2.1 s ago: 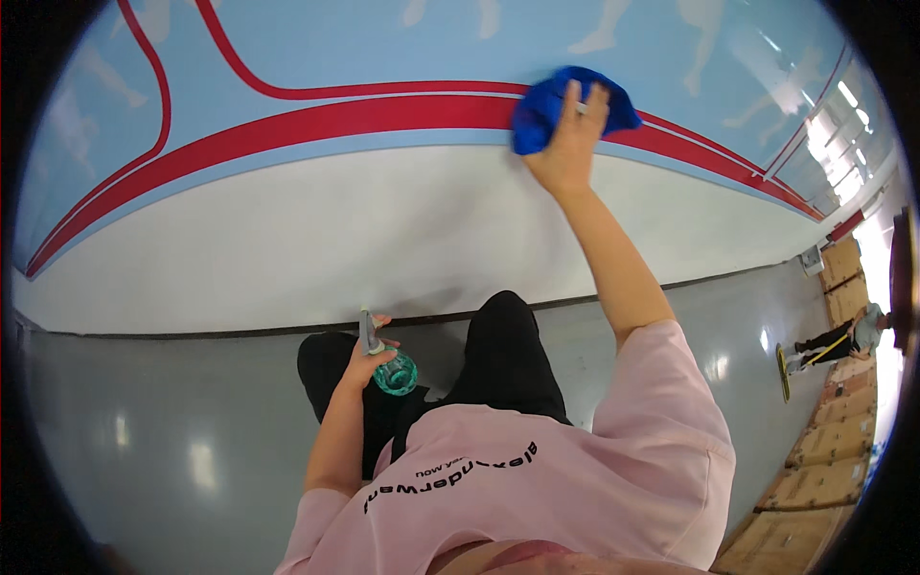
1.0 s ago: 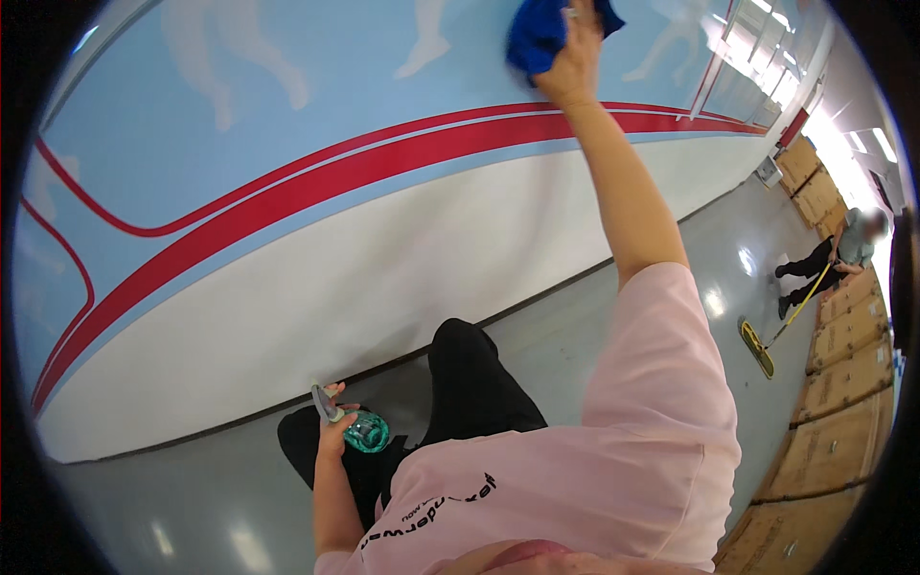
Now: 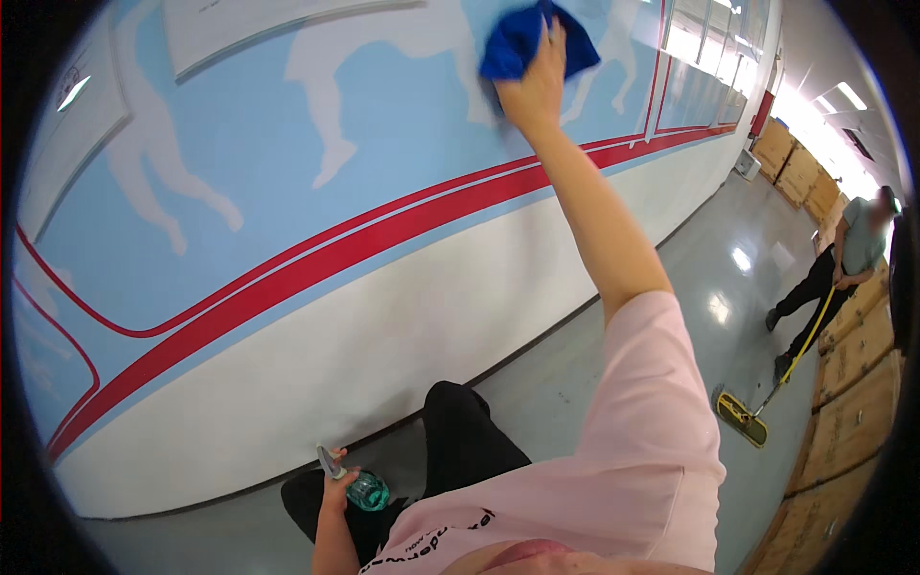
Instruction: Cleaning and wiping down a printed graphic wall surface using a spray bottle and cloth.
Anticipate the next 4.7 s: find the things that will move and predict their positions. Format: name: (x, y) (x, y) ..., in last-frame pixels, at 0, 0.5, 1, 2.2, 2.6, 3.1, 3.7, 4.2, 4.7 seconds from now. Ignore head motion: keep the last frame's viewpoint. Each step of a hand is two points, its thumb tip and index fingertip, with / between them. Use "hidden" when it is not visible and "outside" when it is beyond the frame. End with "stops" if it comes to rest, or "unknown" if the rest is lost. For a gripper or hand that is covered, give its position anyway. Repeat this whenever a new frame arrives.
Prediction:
blue cleaning cloth: (535, 43) outside (469, 118) (481, 17) (473, 18) (479, 35) (475, 32) (469, 26) (465, 54)
right hand: (490, 66)/(542, 18) outside (457, 148)/(445, 98) (475, 53)/outside (449, 51)/outside (450, 72)/(472, 11) (458, 64)/(459, 8) (456, 64)/(454, 9) (455, 85)/(450, 32)

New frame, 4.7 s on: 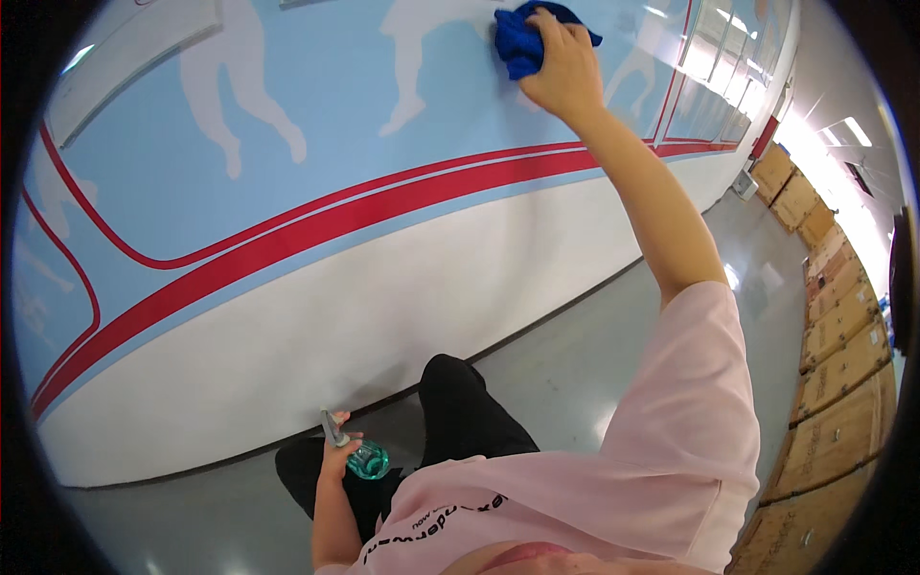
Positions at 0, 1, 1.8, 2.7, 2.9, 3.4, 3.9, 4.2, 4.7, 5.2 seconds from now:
blue cleaning cloth: (538, 37) (540, 30) (543, 44) (540, 49) (550, 26) (510, 124) (591, 1) (602, 59) (371, 74) (162, 249)
right hand: (524, 60)/(530, 19) (537, 52)/(535, 16) (534, 65)/(538, 30) (536, 71)/(539, 33) (543, 34)/outside (503, 149)/(487, 106) outside (583, 54)/(612, 36) (352, 129)/(332, 55) (191, 281)/(156, 270)

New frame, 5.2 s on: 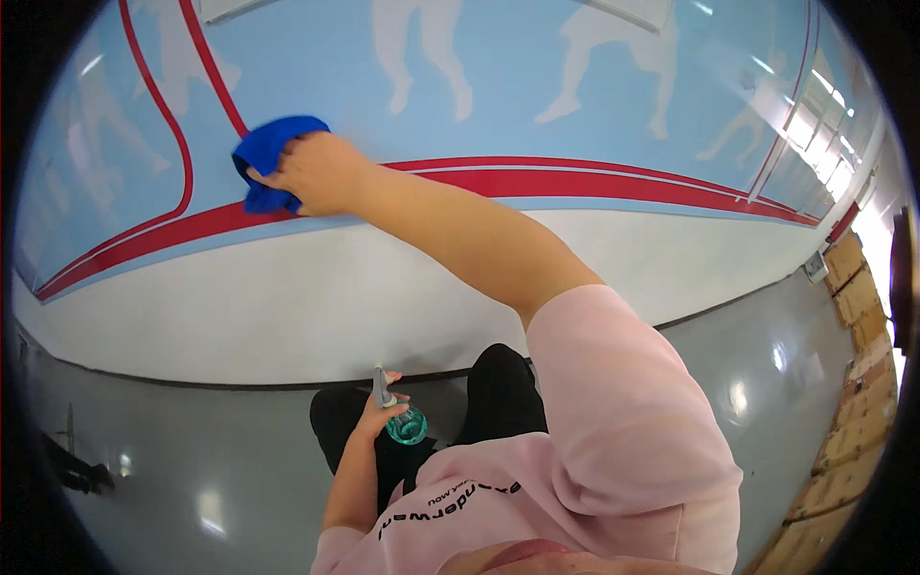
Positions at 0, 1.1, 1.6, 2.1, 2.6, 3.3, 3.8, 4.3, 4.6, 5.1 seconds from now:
blue cleaning cloth: (277, 160) (650, 179) (382, 156) (201, 191) (206, 218) (515, 184) (631, 146) (333, 55) (201, 64) outside
left hand: (405, 411)/(392, 376) (407, 410)/(395, 376) (414, 410)/(402, 372) (418, 409)/(405, 370) (417, 407)/(403, 369) (415, 408)/(400, 372) (419, 407)/(408, 371) stops
right hand: (300, 199)/(265, 177) (627, 189)/(652, 150) (385, 193)/(346, 163) (222, 217)/(186, 207) (228, 240)/(195, 234) (513, 211)/(485, 182) (612, 154)/(632, 116) (346, 106)/(295, 60) (223, 95)/(176, 74) unknown

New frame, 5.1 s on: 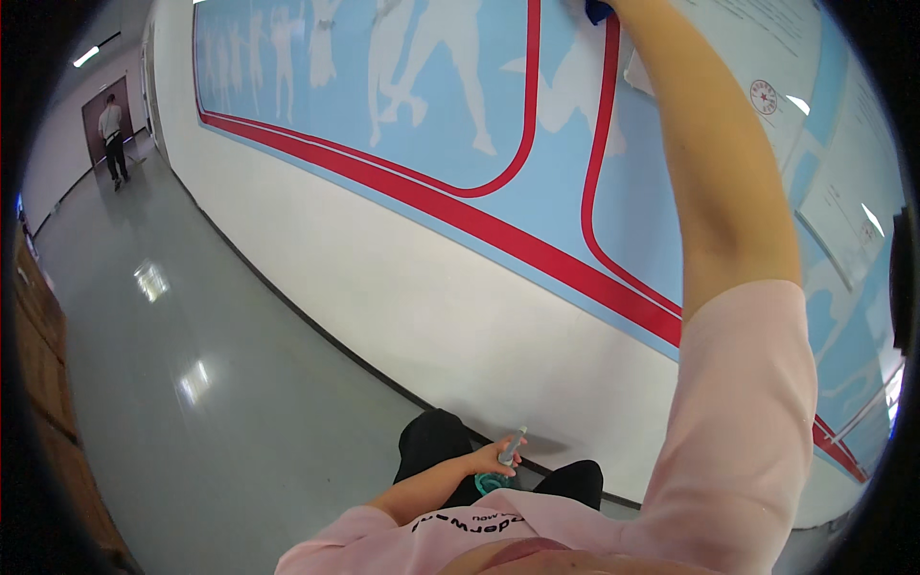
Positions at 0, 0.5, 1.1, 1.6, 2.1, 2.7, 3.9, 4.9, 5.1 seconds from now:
blue cleaning cloth: (598, 9) (475, 101) (721, 196) (787, 316) (821, 278) (831, 61) (823, 327) (782, 376) (806, 414)
left hand: (511, 477)/(524, 445) (511, 474)/(519, 439) (508, 472)/(515, 435) (500, 472)/(506, 437) (504, 470)/(511, 440) (501, 470)/(507, 438) (499, 474)/(506, 440) (488, 471)/(490, 438) (491, 472)/(495, 439)
right hand: outside (477, 135)/(458, 87) (712, 224)/(711, 167) (765, 330)/(790, 296) (796, 296)/(817, 259) unknown

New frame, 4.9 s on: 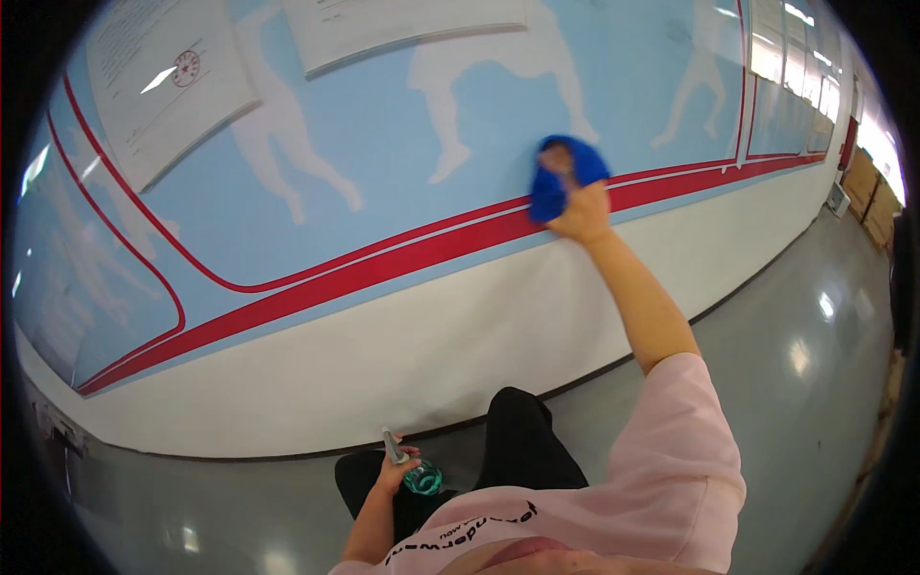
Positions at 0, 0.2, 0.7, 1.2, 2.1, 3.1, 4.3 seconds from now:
blue cleaning cloth: (566, 177) (662, 176) (566, 211) (565, 192) (348, 252) (220, 175) (356, 124)
left hand: (419, 465)/(401, 437) (423, 464)/(407, 435) (428, 462)/(415, 430) (423, 463)/(405, 434) (435, 469)/(421, 433) stops
right hand: (546, 197)/(543, 159) (644, 171)/(657, 160) (531, 234)/(550, 189) (539, 207)/(544, 167) (344, 280)/(315, 247) (234, 213)/(191, 190) (354, 175)/(313, 121)

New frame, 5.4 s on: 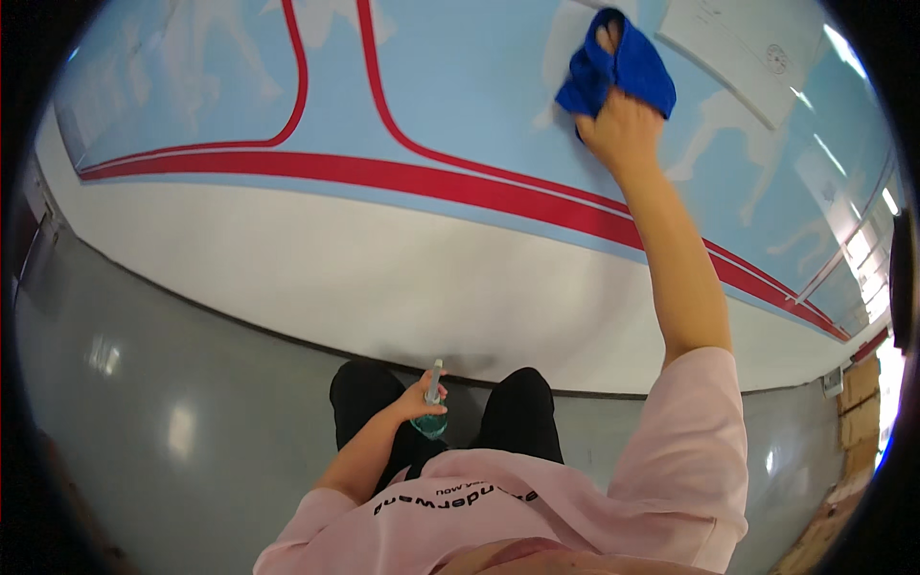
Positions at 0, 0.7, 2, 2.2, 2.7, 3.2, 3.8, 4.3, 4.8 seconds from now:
blue cleaning cloth: (617, 69) (506, 61) (705, 217) (717, 246) (662, 259) (601, 195) (573, 227) (506, 362) (491, 370)
left hand: (443, 414)/(443, 375) (446, 415)/(448, 375) (444, 413)/(443, 373) (441, 414)/(440, 375) (440, 414)/(441, 374) (438, 415)/(438, 377) (439, 413)/(438, 374) (445, 415)/(443, 357) (405, 414)/(396, 355)
right hand: (579, 94)/(603, 33) (499, 112)/(462, 56) (682, 222)/(703, 188) (697, 244)/(721, 217) (639, 253)/(690, 239) (565, 211)/(576, 168) (550, 245)/(550, 207) (511, 343)/(487, 340) (558, 331)/(538, 324)

